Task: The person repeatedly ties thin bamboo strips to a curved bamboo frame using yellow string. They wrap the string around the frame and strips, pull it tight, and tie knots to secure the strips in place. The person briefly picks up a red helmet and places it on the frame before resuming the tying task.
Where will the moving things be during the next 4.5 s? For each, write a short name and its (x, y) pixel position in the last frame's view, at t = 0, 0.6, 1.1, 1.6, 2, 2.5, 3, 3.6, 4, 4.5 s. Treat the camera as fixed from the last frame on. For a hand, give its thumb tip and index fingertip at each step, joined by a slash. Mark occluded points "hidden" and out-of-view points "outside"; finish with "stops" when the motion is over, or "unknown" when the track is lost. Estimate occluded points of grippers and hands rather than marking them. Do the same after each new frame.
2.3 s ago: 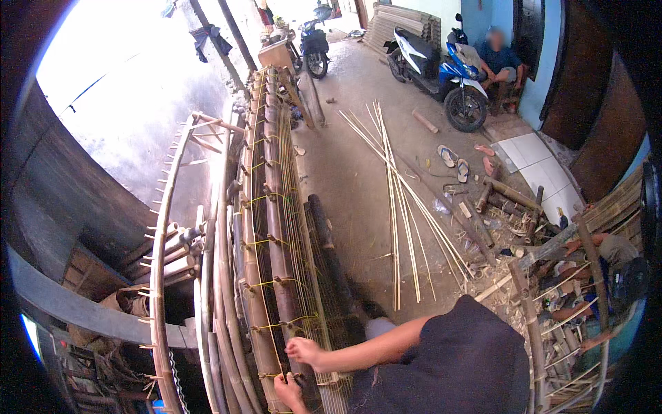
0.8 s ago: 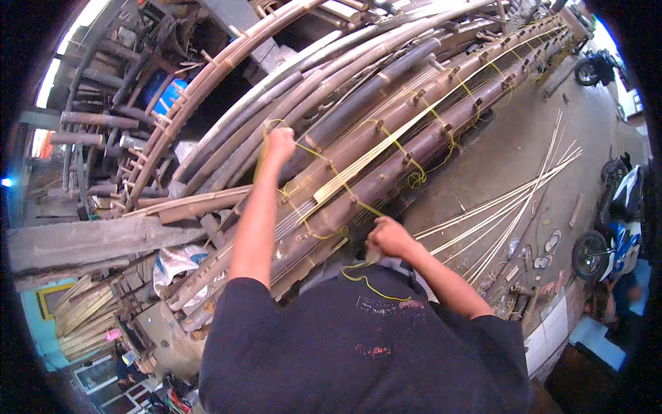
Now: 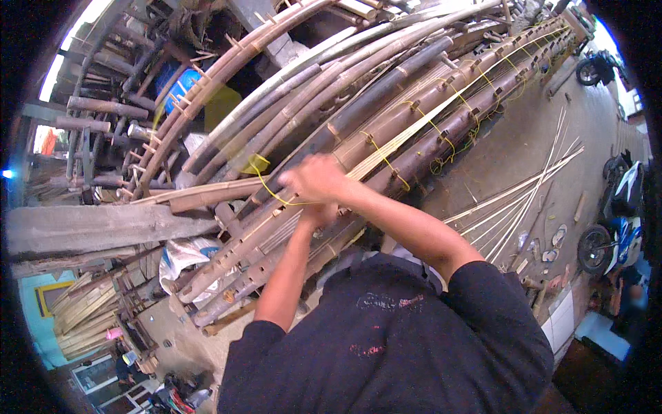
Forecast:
thin bamboo strip: hidden hidden hidden hidden hidden (583, 170) (566, 179) (594, 168) (619, 130) (607, 64)
yellow string: (284, 200) (346, 196) (344, 205) (443, 128) hidden hidden hidden hidden hidden hidden
left hand: (341, 195)/(338, 183) (320, 152)/(328, 153) (270, 117)/(265, 125) (461, 40)/(451, 35) (555, 90)/(550, 88) (557, 172)/(556, 173) (556, 177)/(556, 178) (549, 168)/(546, 170) (573, 139)/(570, 138) (581, 79)/(578, 79)
right hand: (287, 183)/(304, 178) (348, 241)/(361, 242) (478, 200)/(471, 210) (528, 226)/(521, 230) (514, 220)/(508, 224) (534, 194)/(528, 198) (531, 196)/(530, 199) (568, 172)/(565, 173) (610, 143)/(608, 142) (598, 66)/(595, 63)

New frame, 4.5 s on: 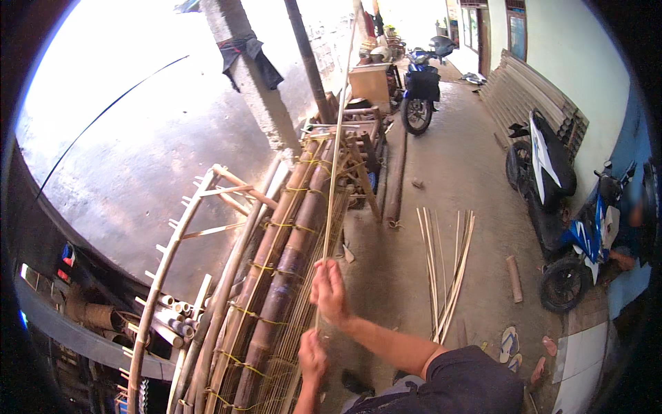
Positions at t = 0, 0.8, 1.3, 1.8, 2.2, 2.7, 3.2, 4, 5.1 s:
thin bamboo strip: (327, 243) (225, 306) (250, 294) (275, 221) (284, 214) (276, 164) (286, 166) (290, 149) (269, 335)
yellow string: hidden hidden hidden (307, 193) (320, 163) (316, 158) (315, 154) (280, 174) (313, 158)
left hand: (314, 336)/(317, 332) outside outside (278, 229)/(272, 226) (305, 185)/(303, 186) (295, 171)/(296, 181) (308, 175)/(308, 179) (321, 171)/(317, 172) (322, 154)/(321, 156)
right hand: (322, 267)/(316, 269) (229, 333)/(231, 335) (259, 340)/(265, 346) (334, 202)/(335, 203) (323, 178)/(329, 174) (321, 98)/(322, 102) (314, 119)/(312, 122) (287, 170)/(291, 178) (352, 163)/(350, 166)

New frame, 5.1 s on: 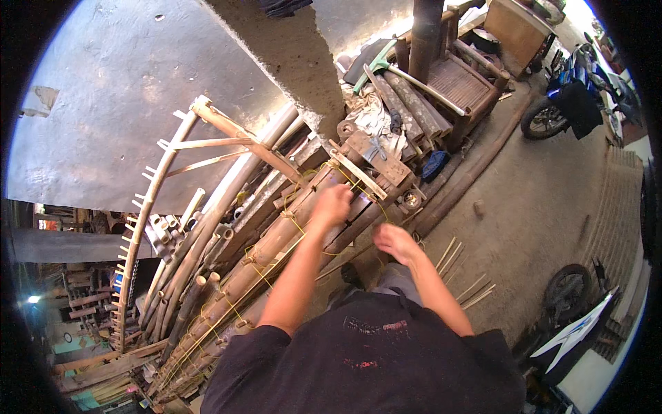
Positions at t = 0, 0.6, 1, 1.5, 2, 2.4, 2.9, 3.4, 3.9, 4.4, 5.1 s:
yellow string: hidden hidden hidden hidden (208, 331) (208, 331) (234, 308) (200, 312) (223, 321) (231, 314) (232, 315)
yellow string: (261, 275) (261, 275) (261, 275) (268, 276) (232, 289) (270, 281) (272, 268) stops
yellow string: (367, 197) (321, 192) (359, 185) (354, 180) (354, 180) (354, 180) (354, 180) hidden hidden hidden hidden
left hand: (343, 191)/(342, 186) (350, 190)/(351, 190) (310, 130)/(317, 132) (242, 247)/(244, 249) (269, 269)/(273, 265) (237, 244)/(246, 242) (217, 276)/(220, 270) (241, 294)/(246, 289) (205, 261)/(211, 258) (225, 259)/(225, 254) (206, 308)/(209, 307)
right hand: (383, 229)/(377, 233) (300, 159)/(315, 172) (381, 242)/(394, 246) (296, 299)/(290, 306) (234, 252)/(246, 248) (290, 317)/(303, 318) (261, 335)/(261, 336) (212, 288)/(218, 285) (257, 339)/(270, 340) (252, 342)/(260, 343) (256, 352)/(258, 345)

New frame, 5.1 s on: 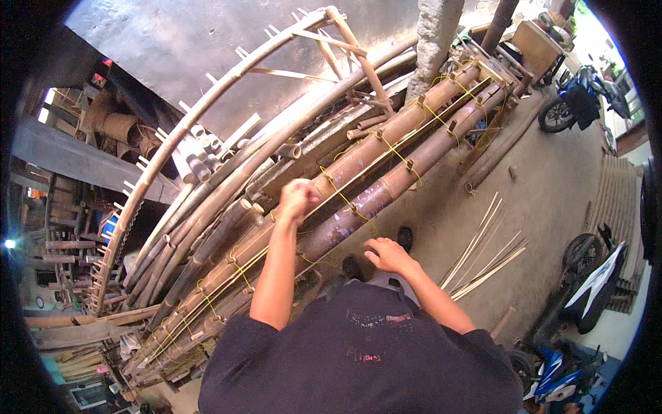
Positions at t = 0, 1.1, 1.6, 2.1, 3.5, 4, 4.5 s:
yellow string: hidden hidden hidden (245, 273) (249, 274) (214, 276) (245, 277)
yellow string: (243, 274) (243, 274) (292, 233) stops
yellow string: (305, 257) (346, 204) (344, 194) stops
left hand: (309, 183)/(313, 182) (326, 177)/(330, 178) (279, 185)/(277, 189) (297, 231)/(292, 226) (238, 213)/(242, 214) (250, 260)/(250, 253) (228, 239)/(234, 236)
right hand: (368, 254)/(369, 245) (345, 245)/(359, 251) (312, 280)/(309, 283) (314, 248)/(303, 253) (269, 319)/(268, 316) (223, 241)/(240, 233) (259, 314)/(274, 316)

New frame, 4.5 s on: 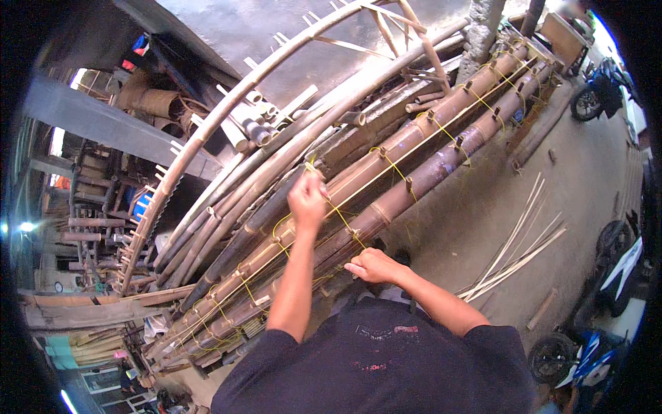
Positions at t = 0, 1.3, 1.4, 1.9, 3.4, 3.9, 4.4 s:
yellow string: hidden hidden hidden (200, 329) (220, 315) (198, 316) (221, 320)
yellow string: hidden (245, 297) (247, 296) (252, 292) stops
yellow string: (281, 243) (288, 272) (282, 258) (289, 259) stops
left hand: (316, 178)/(322, 177) (282, 247)/(286, 246) (265, 211)/(271, 209) (238, 260)/(241, 259) (217, 290)/(221, 287) (230, 298)/(234, 293) (206, 281)/(211, 277)
right hand: (347, 268)/(362, 271) (293, 307)/(309, 307) (292, 311)/(308, 310) (278, 303)/(274, 305) (244, 342)/(243, 337) (202, 289)/(216, 285) (242, 344)/(253, 345)

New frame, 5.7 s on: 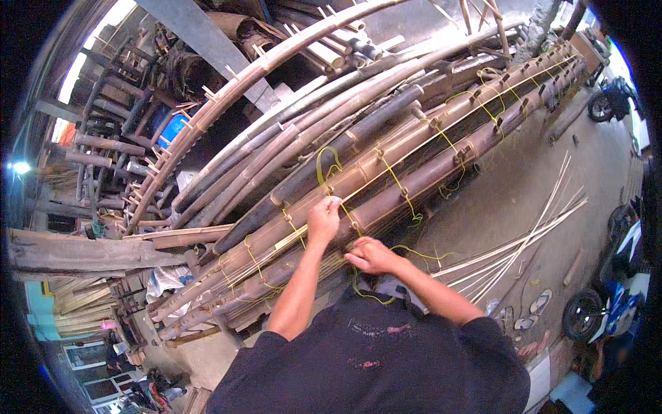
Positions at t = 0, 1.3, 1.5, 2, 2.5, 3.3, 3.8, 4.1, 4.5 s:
yellow string: (257, 267) (257, 267) (257, 267) (257, 267) (226, 270) (273, 266) (265, 262) stops
yellow string: hidden (228, 287) (228, 287) (228, 287) (228, 287) (228, 287) (233, 294) (205, 272) (197, 289)
yellow string: (296, 233) (262, 236) (308, 244) (306, 232) stops
left hand: (335, 197)/(338, 198) (302, 230)/(303, 229) (293, 220)/(297, 219) (262, 206)/(262, 204) (270, 257)/(271, 252) (248, 204)/(251, 204) (242, 280)/(247, 277) (251, 277)/(251, 271) (245, 277)/(250, 275)
right hand: (348, 259)/(361, 261) (284, 262)/(296, 265) (306, 282)/(320, 284) (286, 300)/(286, 295) (231, 243)/(246, 239) (307, 307)/(313, 306) (254, 295)/(248, 297) (191, 290)/(198, 292) (218, 300)/(231, 303)

